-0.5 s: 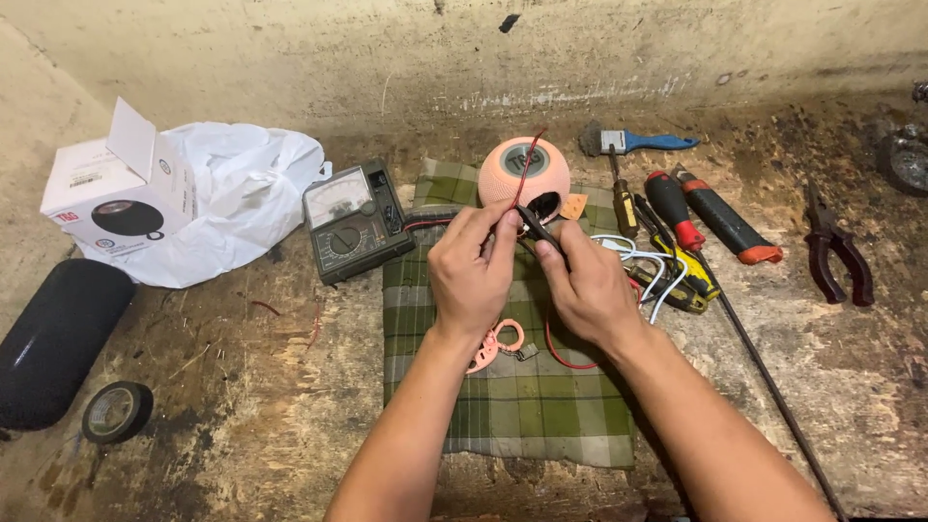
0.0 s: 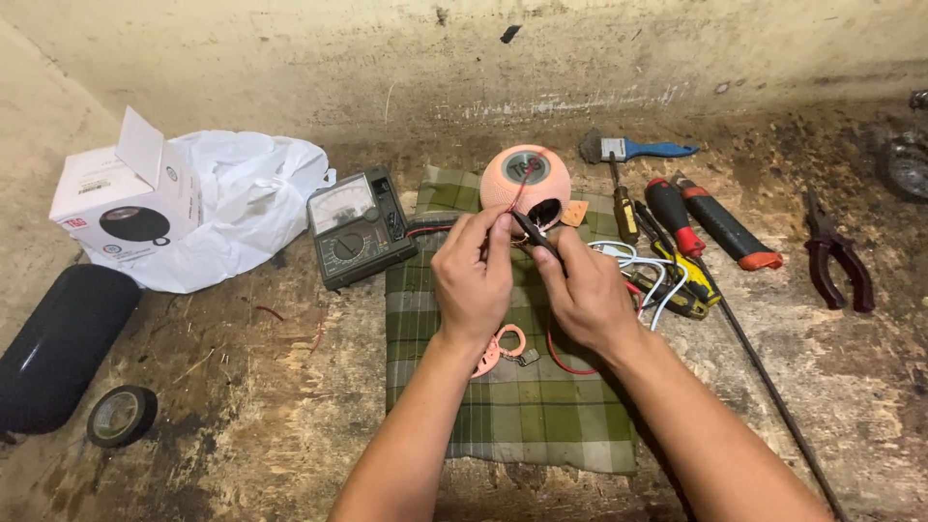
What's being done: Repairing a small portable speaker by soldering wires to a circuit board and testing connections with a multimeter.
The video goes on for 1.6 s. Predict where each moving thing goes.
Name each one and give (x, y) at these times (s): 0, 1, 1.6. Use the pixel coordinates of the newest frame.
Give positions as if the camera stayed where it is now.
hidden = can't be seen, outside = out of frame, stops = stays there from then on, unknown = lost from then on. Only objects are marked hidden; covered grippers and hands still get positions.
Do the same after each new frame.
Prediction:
short red wire: (525, 177) (546, 179) (534, 166)

